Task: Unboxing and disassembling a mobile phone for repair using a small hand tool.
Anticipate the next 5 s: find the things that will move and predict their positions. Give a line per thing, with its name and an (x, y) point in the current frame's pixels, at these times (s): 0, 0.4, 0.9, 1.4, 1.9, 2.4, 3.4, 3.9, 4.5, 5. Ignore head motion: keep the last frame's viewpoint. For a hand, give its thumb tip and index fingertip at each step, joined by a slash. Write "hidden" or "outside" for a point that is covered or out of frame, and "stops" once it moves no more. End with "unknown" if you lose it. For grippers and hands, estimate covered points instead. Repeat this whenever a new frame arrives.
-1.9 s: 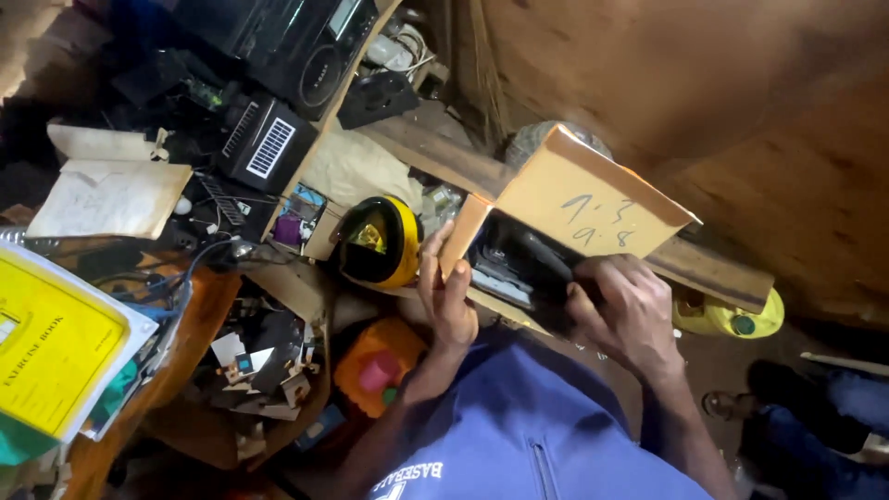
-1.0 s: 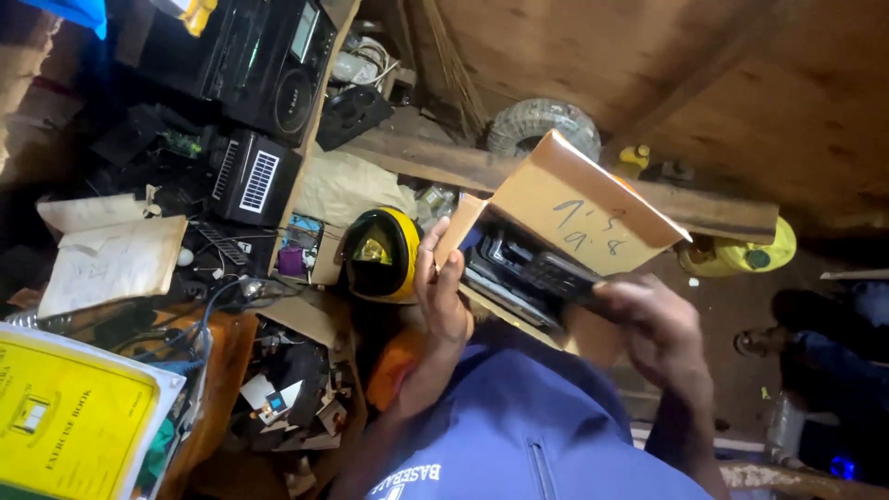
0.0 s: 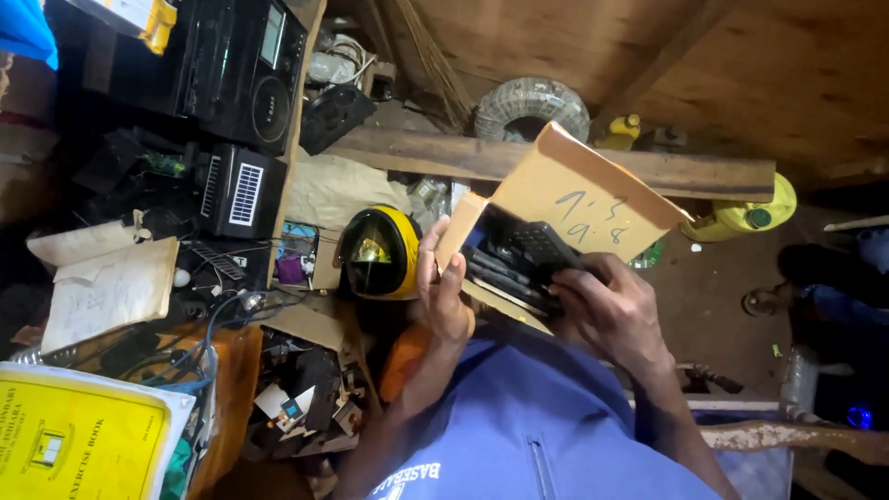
open cardboard box of phone parts: (539, 250) (546, 250) (628, 243) (804, 226) (870, 249) outside outside outside outside outside
black keypad mobile phone: (556, 258) (596, 260) (704, 280) (852, 291) outside outside outside outside outside outside
left hand: (457, 252)/(445, 221) (465, 244)/(455, 218) (557, 218)/(539, 190) (736, 193)/(718, 165) (855, 184)/(843, 162) outside outside outside outside outside
right hand: (560, 287)/(558, 281) (614, 285)/(604, 271) (719, 300)/(728, 277) (844, 316)/(866, 282) outside outside outside outside outside outside

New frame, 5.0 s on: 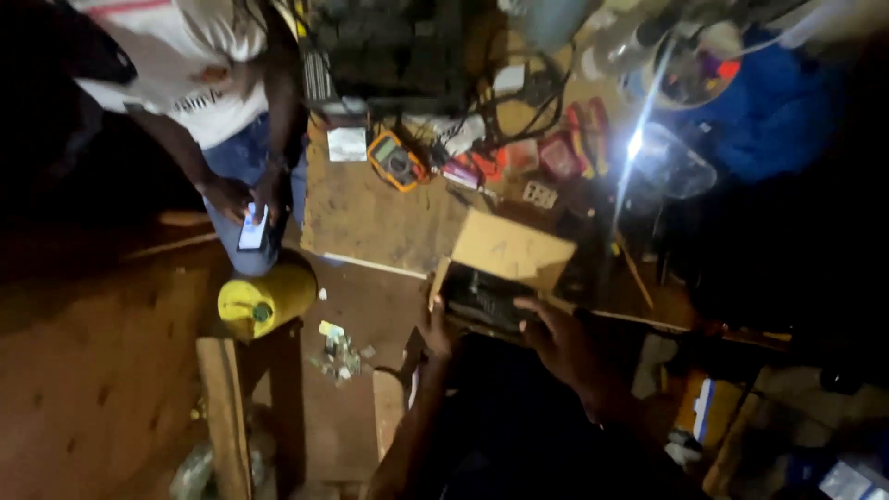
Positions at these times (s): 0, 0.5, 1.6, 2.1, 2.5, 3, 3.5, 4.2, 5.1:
open cardboard box of phone parts: (497, 281) (455, 251) (401, 244) stops
black keypad mobile phone: (503, 306) (500, 283) (508, 383) (487, 364) (483, 365) (480, 358) (470, 359) (463, 375) (466, 336)
green-handled screwdriver: hidden (603, 237) (603, 237) (603, 237) (603, 237) (603, 237) (603, 237) hidden (483, 355)
left hand: (433, 301)/(426, 282) (412, 267)/(396, 253) (491, 385)/(501, 352) (486, 384)/(473, 352) (468, 387)/(471, 361) (466, 376)/(471, 355) (468, 371)/(470, 369) (432, 354)/(478, 350) (446, 312)/(481, 323)
right hand: (524, 326)/(514, 303) (512, 293)/(512, 268) (515, 382)/(507, 367) (497, 382)/(495, 355) (497, 375)/(492, 355) (497, 367)/(489, 347) (486, 367)/(489, 345) (592, 228)/(607, 217) (484, 357)/(495, 344)

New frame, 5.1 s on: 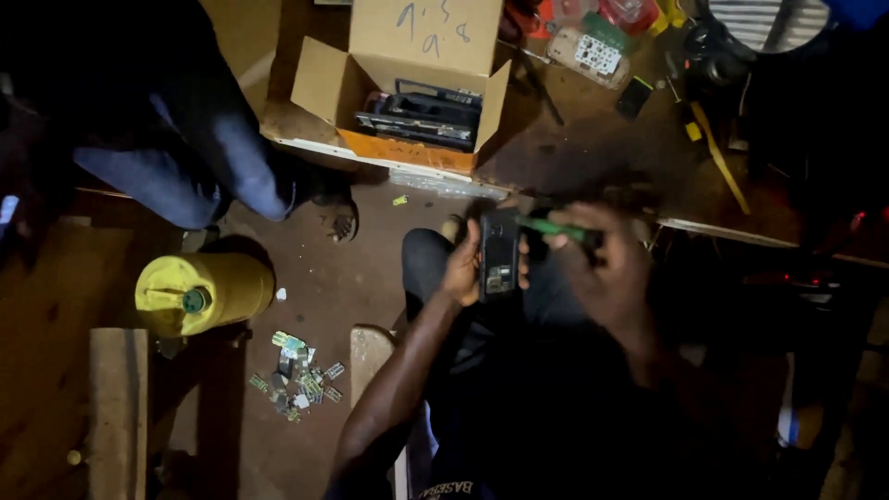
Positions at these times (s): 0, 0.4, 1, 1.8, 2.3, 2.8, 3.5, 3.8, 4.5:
green-handled screwdriver: (553, 229) (537, 242) (536, 239) (533, 230) (530, 225) (529, 224) (523, 228) (526, 228) (533, 232)
right hand: (555, 231)/(573, 206) (544, 245)/(550, 217) (543, 246)/(545, 217) (529, 237)/(543, 218) (519, 231)/(528, 213) (522, 232)/(532, 208) (511, 234)/(510, 208) (516, 231)/(519, 203) (523, 235)/(524, 206)

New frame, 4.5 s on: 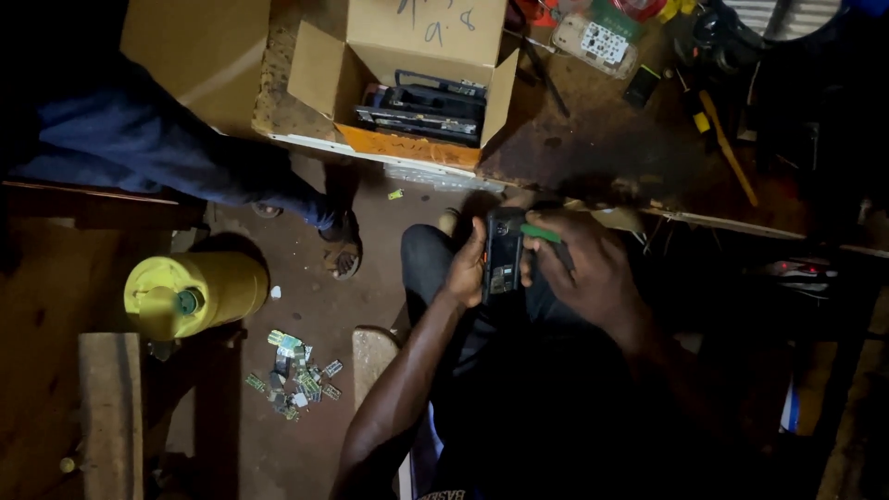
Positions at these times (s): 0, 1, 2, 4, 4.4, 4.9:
black keypad mobile phone: (503, 256) (507, 255) (542, 254) (733, 137) stops
green-handled screwdriver: (542, 235) (557, 230) (680, 163) (745, 193) stops
left hand: (476, 221)/(526, 234) (475, 216)/(531, 234) (489, 218)/(550, 210) (551, 149)/(589, 125) (497, 193)/(601, 141) (507, 204)/(520, 186)
right hand: (533, 239)/(534, 209) (552, 236)/(558, 219) (698, 174)/(700, 180) (587, 216)/(593, 193) (696, 180)/(622, 144) (824, 323)/(762, 175)

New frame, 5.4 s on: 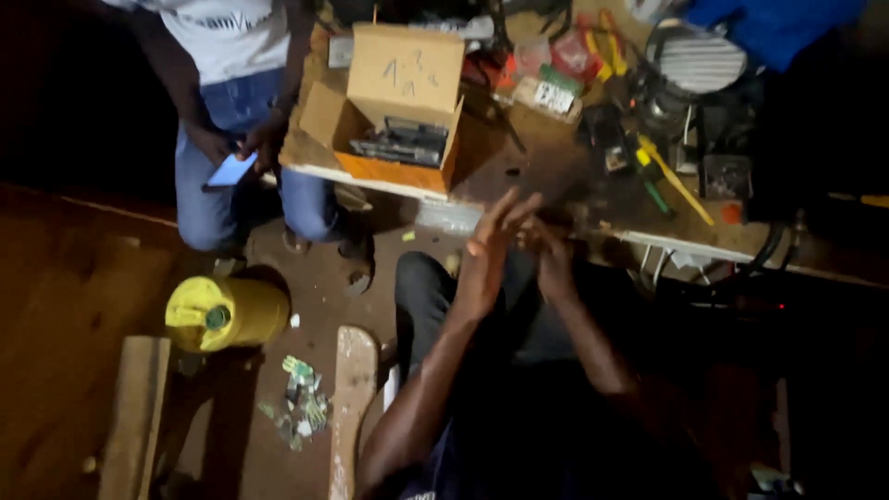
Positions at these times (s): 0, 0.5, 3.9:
blue cloth: (775, 31) (775, 31) (818, 112)
left hand: (483, 265)/(514, 197) (506, 241)/(491, 207) (398, 289)/(401, 279)
right hand: (534, 236)/(524, 214) (645, 221)/(561, 176) (782, 207)/(766, 193)

